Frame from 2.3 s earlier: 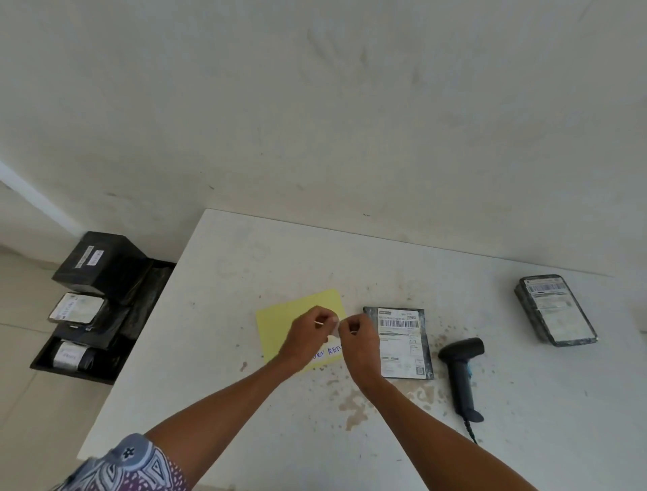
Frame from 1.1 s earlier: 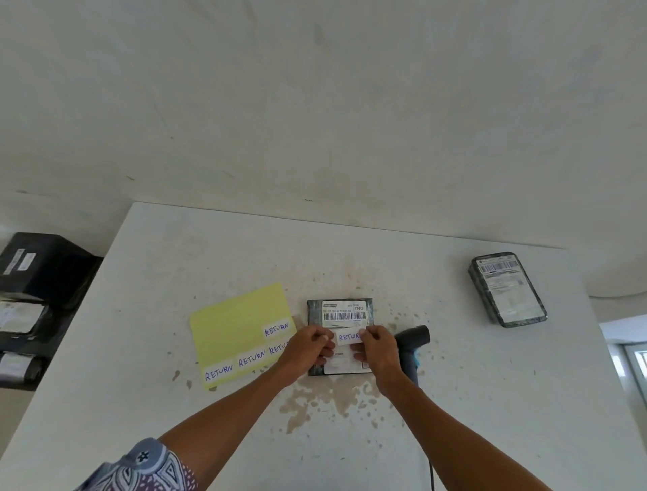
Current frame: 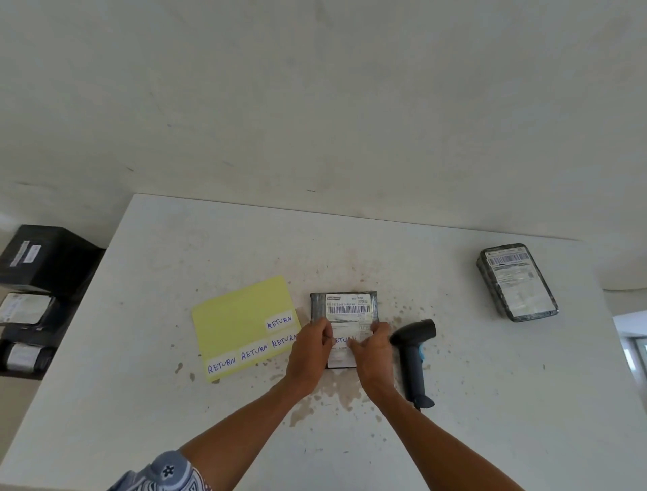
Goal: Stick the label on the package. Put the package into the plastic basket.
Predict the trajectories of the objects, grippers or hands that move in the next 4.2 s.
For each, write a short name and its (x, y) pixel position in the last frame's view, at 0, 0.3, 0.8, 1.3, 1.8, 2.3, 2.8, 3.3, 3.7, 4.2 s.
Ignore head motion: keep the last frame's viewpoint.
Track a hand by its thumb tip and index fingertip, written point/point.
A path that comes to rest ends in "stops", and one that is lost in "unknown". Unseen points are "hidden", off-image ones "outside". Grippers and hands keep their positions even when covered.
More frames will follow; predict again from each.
flat black package with shipping label: (345, 330) (345, 330) (346, 330) (308, 321) (68, 367) outside outside outside (30, 357) (43, 369)
white RETURN sticker: (344, 340) (342, 340) (345, 340) (310, 332) (76, 376) outside hidden hidden hidden hidden
left hand: (331, 339)/(330, 338) (335, 341)/(331, 336) (334, 334)/(312, 323) (285, 327)/(285, 321) (48, 382)/(42, 372) outside outside outside (13, 361)/(23, 351) (27, 372)/(37, 368)
right hand: (355, 340)/(367, 328) (349, 335)/(373, 330) (359, 332)/(375, 329) (323, 327)/(339, 307) (91, 365)/(111, 333) outside outside (12, 339)/(13, 337) (47, 349)/(48, 347) (48, 379)/(54, 370)

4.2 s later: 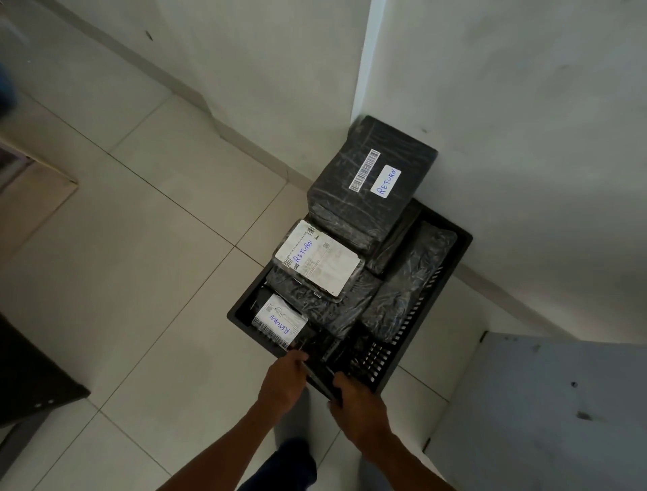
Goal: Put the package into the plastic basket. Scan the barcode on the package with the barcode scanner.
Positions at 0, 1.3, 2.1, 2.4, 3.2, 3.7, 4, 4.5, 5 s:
flat black package with shipping label: (321, 373) (353, 375) hidden hidden hidden hidden hidden hidden hidden
left hand: (301, 368)/(308, 361) (319, 390)/(329, 381) unknown
right hand: (329, 398)/(332, 380) (380, 410)/(366, 387) unknown

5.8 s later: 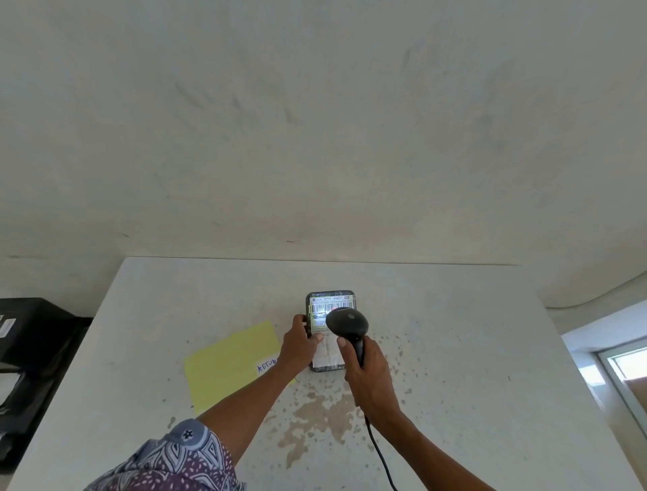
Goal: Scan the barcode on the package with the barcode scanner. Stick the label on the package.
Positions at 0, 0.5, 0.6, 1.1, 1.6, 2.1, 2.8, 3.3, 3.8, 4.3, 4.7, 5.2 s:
black barcode scanner: (353, 339) (358, 340) (361, 339) (359, 332) (398, 350) (398, 357) (396, 369) stops
yellow label backing sheet: (233, 370) (233, 370) (233, 370) (233, 370) (233, 370) (233, 370) (240, 371) (245, 374) (249, 369) stops
white RETURN sticker: (267, 365) (267, 365) (267, 365) (267, 365) (267, 365) (267, 365) (267, 365) (274, 356) (275, 350) (277, 343) (278, 337) (272, 338)
left hand: (320, 333)/(309, 321) (321, 332)/(311, 320) (322, 333)/(311, 321) (324, 332)/(312, 321) (325, 340)/(316, 330) (250, 350)/(256, 345) (227, 377)/(202, 349) (243, 362)/(248, 358) (241, 360)/(252, 355) (256, 351)/(259, 347) stops
right hand: (341, 342)/(346, 353) (346, 342)/(351, 353) (351, 339)/(355, 352) (350, 332)/(356, 346) (394, 364)/(405, 357) (389, 360)/(413, 349) (268, 390)/(265, 366) (263, 373)/(263, 363) (261, 352)/(264, 355) stops

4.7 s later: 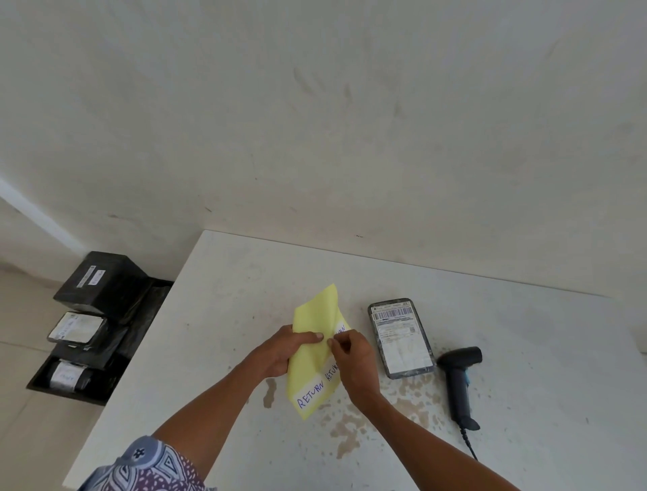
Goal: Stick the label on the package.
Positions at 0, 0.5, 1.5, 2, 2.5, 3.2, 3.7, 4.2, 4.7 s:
yellow label backing sheet: (314, 353) (313, 357) (313, 355) (308, 340) (323, 332) stops
white RETURN sticker: (342, 329) (338, 329) (342, 331) (347, 331) (357, 323) (395, 341) (395, 330) stops
left hand: (324, 339)/(325, 337) (325, 339)/(326, 335) (313, 342)/(312, 336) (312, 325)/(306, 305) (355, 314)/(355, 325) (398, 334)/(405, 335) (391, 334)/(391, 331) (387, 328)/(386, 331) (387, 325)/(373, 327)
right hand: (333, 340)/(334, 343) (330, 341)/(332, 344) (349, 337)/(349, 344) (358, 334)/(356, 339) (365, 323)/(353, 328) (405, 336)/(399, 338) (410, 325)/(405, 325) (407, 324)/(409, 315) (403, 324)/(415, 316)

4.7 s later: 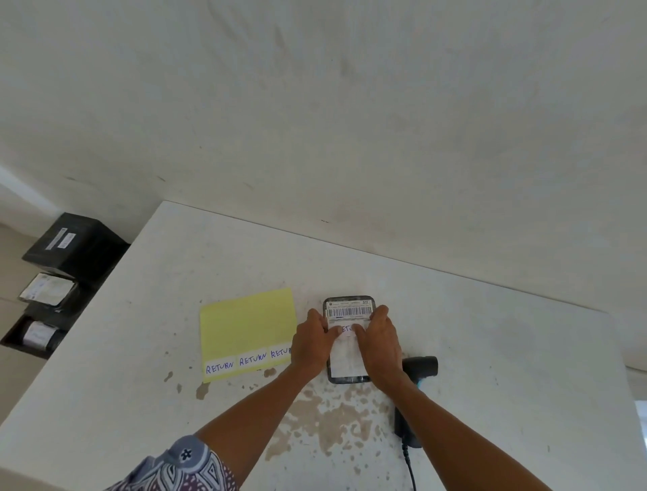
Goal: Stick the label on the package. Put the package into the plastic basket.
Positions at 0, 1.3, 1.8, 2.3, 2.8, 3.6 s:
thick rounded black package with shipping label: (350, 339) (216, 344) outside outside outside (75, 331)
white RETURN sticker: (348, 328) (220, 328) outside outside outside hidden
left hand: (338, 324)/(322, 325) (192, 325)/(183, 317) outside outside outside (68, 344)/(77, 328)
right hand: (357, 324)/(372, 317) (246, 327)/(256, 313) outside outside (2, 350)/outside (81, 338)/(86, 337)

